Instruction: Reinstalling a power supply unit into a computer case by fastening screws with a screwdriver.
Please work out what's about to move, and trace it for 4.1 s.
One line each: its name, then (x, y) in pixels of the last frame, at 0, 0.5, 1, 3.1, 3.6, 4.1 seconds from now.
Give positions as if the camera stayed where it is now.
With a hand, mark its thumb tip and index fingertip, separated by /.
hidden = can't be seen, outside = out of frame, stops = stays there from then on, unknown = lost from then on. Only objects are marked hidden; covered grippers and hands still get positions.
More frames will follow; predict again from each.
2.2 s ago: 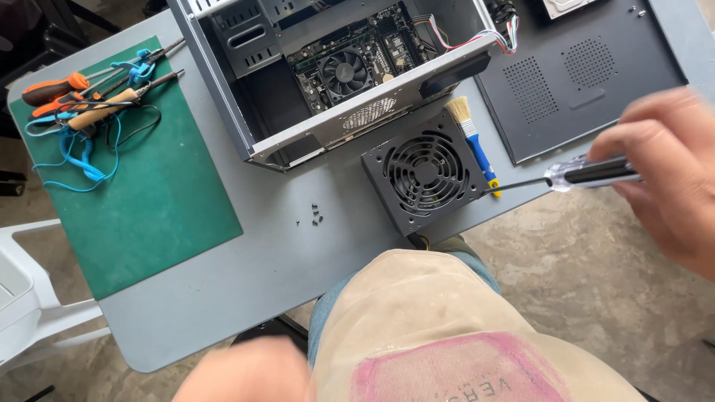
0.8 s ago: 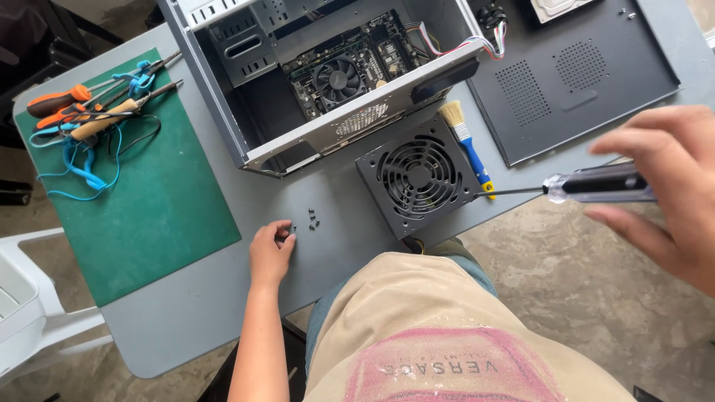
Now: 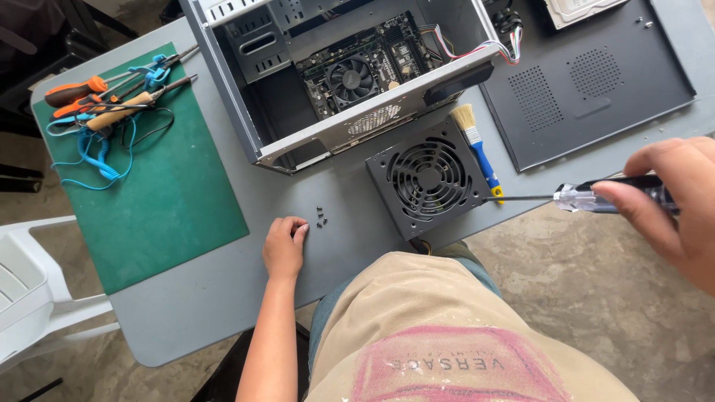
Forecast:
clear and black handled screwdriver: (575, 198) (556, 209) (570, 204) hidden hidden (583, 124)
small black screw: (306, 226) (315, 222) (370, 224) (378, 267) (362, 260) (437, 158)
left hand: (303, 227)/(305, 228) (313, 222)/(311, 228) (368, 227)/(364, 223) (384, 271)/(365, 240) (378, 259)/(357, 256) (379, 247)/(376, 221)
right hand: (599, 190)/(634, 176) (578, 232)/(593, 194) (591, 221)/(628, 190) unknown

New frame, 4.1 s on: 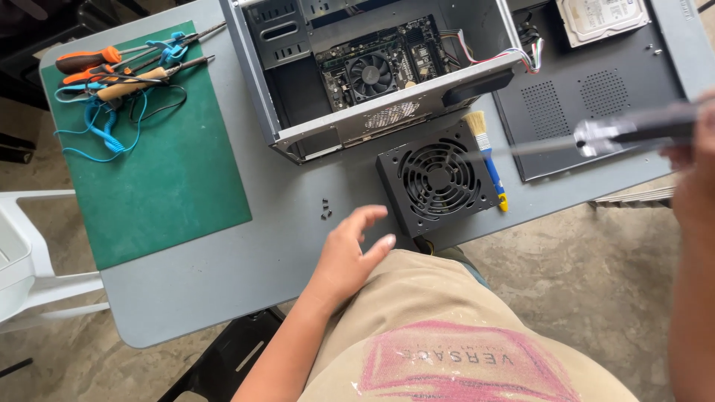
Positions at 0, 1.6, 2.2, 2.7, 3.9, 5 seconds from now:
clear and black handled screwdriver: (594, 137) (518, 70) (521, 67) (528, 66) (527, 63) (516, 81)
small black screw: (449, 160) (456, 127) (457, 126) (460, 125) (454, 124) (469, 134)
left hand: (390, 240)/(387, 215) (387, 262)/(389, 256) (387, 261)/(389, 255) (388, 260)/(389, 256) (407, 225)/(380, 196) (409, 219)/(385, 185)
right hand: (706, 110)/(698, 104) (539, 43)/(572, 18) (562, 44)/(558, 19) (544, 33)/(602, 21) (554, 43)/(570, 8) (534, 71)/(548, 28)

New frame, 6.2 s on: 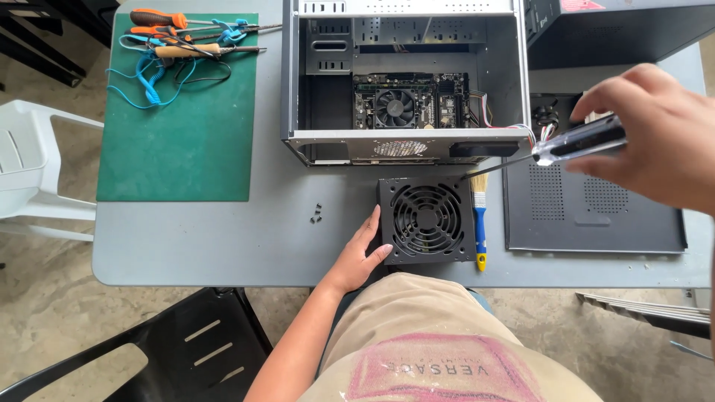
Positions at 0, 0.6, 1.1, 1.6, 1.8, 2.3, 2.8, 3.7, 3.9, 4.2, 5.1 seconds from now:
clear and black handled screwdriver: (549, 152) (553, 151) (481, 213) (387, 253) (382, 258) (378, 258) (372, 270) stops
long orange and black screwdriver: (173, 31) (173, 31) (173, 31) (161, 42) (169, 34) (94, 4) (446, 259) (544, 312) (525, 320) (518, 300) (525, 285)
left hand: (389, 245)/(377, 207) (359, 229)/(360, 213) (152, 68)/(161, 69) (148, 48)/(152, 42) (155, 43)/(160, 39) (100, 48)/(95, 32) (404, 308)/(411, 282) (435, 297)/(407, 239) (429, 290)/(411, 240) stops
right hand: (573, 167)/(582, 115) (574, 157)/(597, 137) (513, 223)/(502, 193) (383, 279)/(403, 249) (374, 280)/(395, 257) (381, 272)/(387, 255) (418, 316)/(415, 300) (545, 323)/(544, 321) (522, 330)/(524, 331) (516, 301)/(522, 300) (533, 283)/(539, 282)

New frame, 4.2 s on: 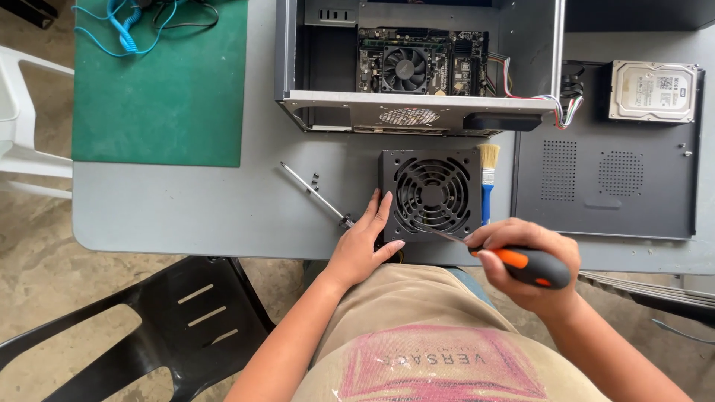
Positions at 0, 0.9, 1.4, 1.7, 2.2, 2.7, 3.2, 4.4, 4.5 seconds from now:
long orange and black screwdriver: (483, 250) (492, 237) (499, 227) (500, 229) (554, 201) (522, 222) (539, 217) (525, 236) (540, 223)
right hand: (481, 251)/(487, 250) (500, 234)/(507, 233) (511, 216)/(517, 219) (508, 221)/(516, 223) (576, 207)/(597, 196) (533, 219)/(542, 208) (546, 183)/(593, 189) (527, 221)/(573, 217) (549, 191)/(586, 203)

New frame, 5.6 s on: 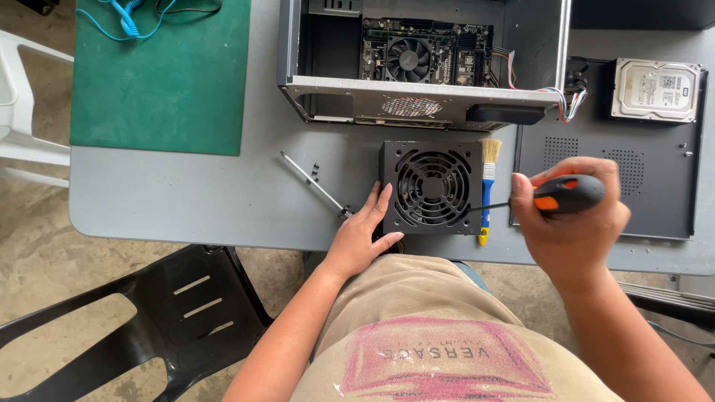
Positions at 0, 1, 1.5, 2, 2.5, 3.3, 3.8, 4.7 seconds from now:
long orange and black screwdriver: (527, 201) (451, 280) (458, 268) (472, 261) (466, 267) (553, 201) (531, 216) (504, 197)
right hand: (520, 176)/(560, 178) (452, 304)/(444, 290) (441, 286)/(450, 271) (464, 286)/(486, 266) (460, 302)/(487, 277) (573, 169)/(600, 186) (534, 198)/(574, 205) (487, 178)/(518, 175)

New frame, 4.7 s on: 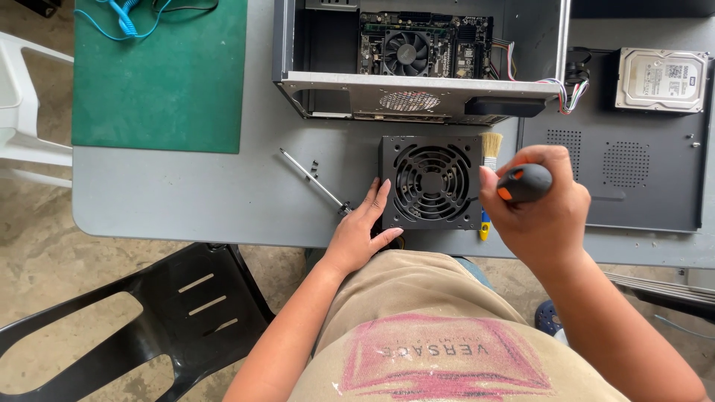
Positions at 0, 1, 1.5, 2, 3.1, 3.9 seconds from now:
long orange and black screwdriver: (502, 191) (461, 131) (465, 197) (444, 184) (458, 179) (520, 204)
right hand: (484, 172)/(516, 169) (451, 133)/(477, 105) (466, 217)/(485, 181) (431, 192)/(459, 167) (447, 182)/(467, 161) (510, 182)/(553, 184)

